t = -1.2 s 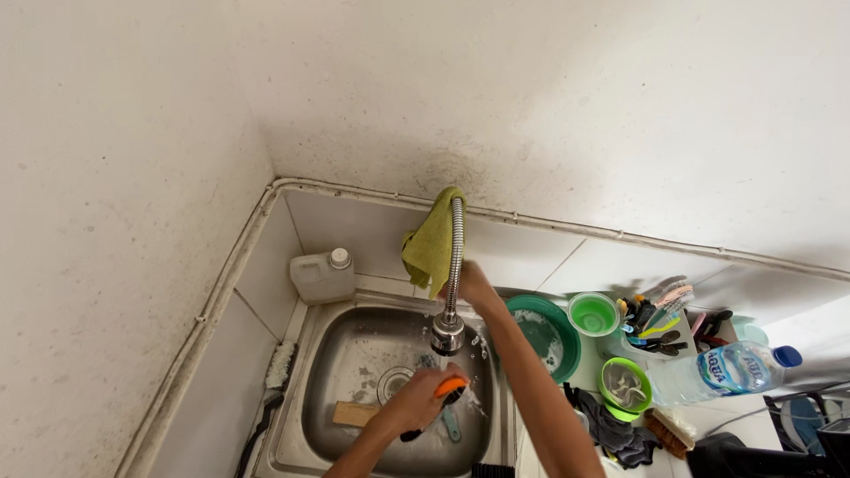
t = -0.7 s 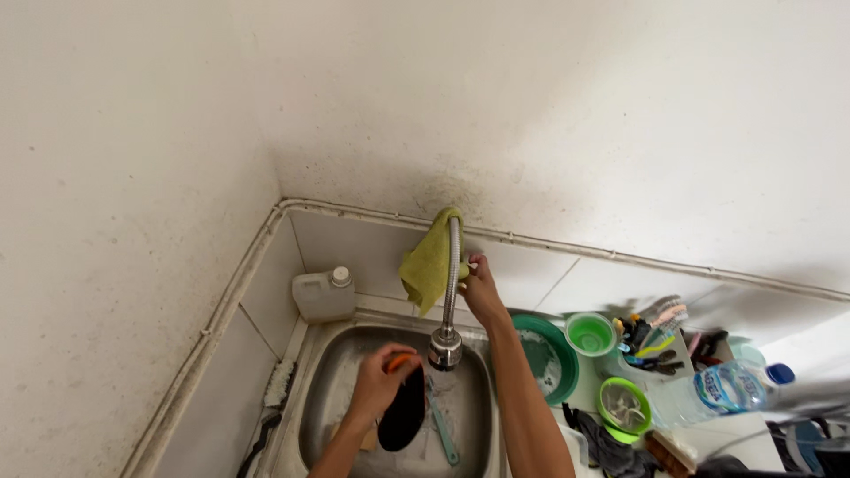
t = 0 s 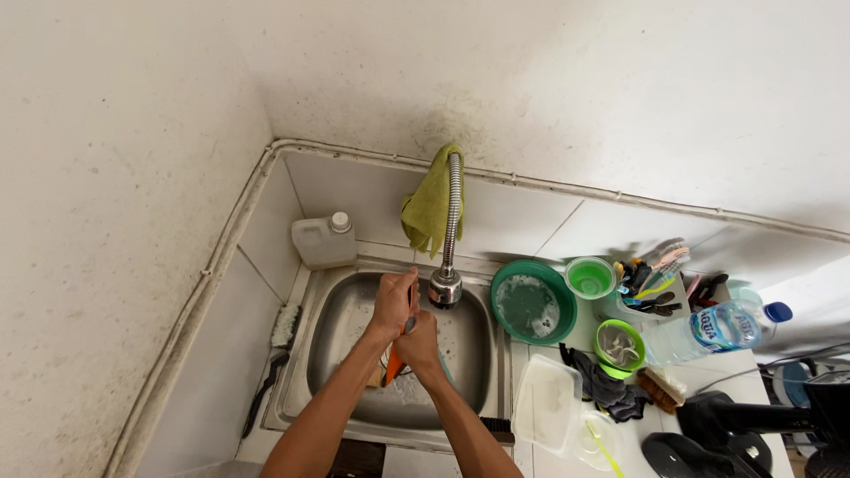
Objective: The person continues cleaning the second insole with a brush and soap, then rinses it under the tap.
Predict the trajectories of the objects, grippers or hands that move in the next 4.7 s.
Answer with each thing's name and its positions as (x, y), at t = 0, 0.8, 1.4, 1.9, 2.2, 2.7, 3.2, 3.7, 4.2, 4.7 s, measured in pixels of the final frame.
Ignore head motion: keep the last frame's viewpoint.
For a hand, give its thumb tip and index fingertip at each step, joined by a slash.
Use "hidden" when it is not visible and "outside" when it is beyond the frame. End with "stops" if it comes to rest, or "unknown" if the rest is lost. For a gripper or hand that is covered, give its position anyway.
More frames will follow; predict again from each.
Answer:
orange and black insole: (400, 348) (404, 316) (400, 324) (401, 347) (492, 469) outside outside outside outside outside
left hand: (419, 269)/(416, 299) (427, 329)/(411, 279) (411, 310)/(406, 296) (417, 348)/(412, 311) outside/(527, 471) outside outside outside outside outside
right hand: (393, 327)/(399, 342) (405, 335)/(406, 346) (418, 366)/(416, 370) (409, 425)/(444, 363) outside/(496, 444) outside outside outside outside outside

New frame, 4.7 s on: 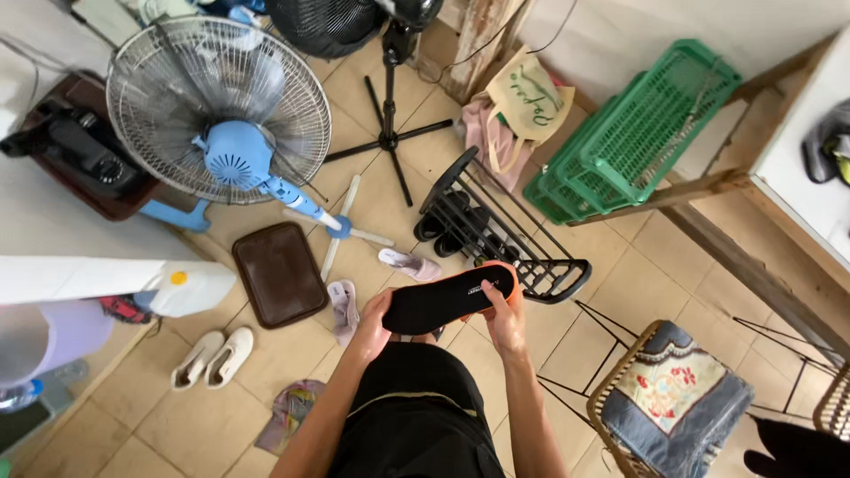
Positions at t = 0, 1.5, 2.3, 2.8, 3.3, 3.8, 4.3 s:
orange and black insole: (449, 299) (576, 207) (563, 128) outside outside outside outside
small black shoe rack: (498, 232) (600, 232) (655, 175) (655, 175) hidden hidden hidden
left hand: (395, 292)/(407, 295) (558, 177)/(548, 185) (528, 95)/(523, 116) outside outside outside outside
right hand: (483, 286)/(486, 270) (651, 289)/(653, 294) (585, 159)/(594, 115) outside outside outside outside

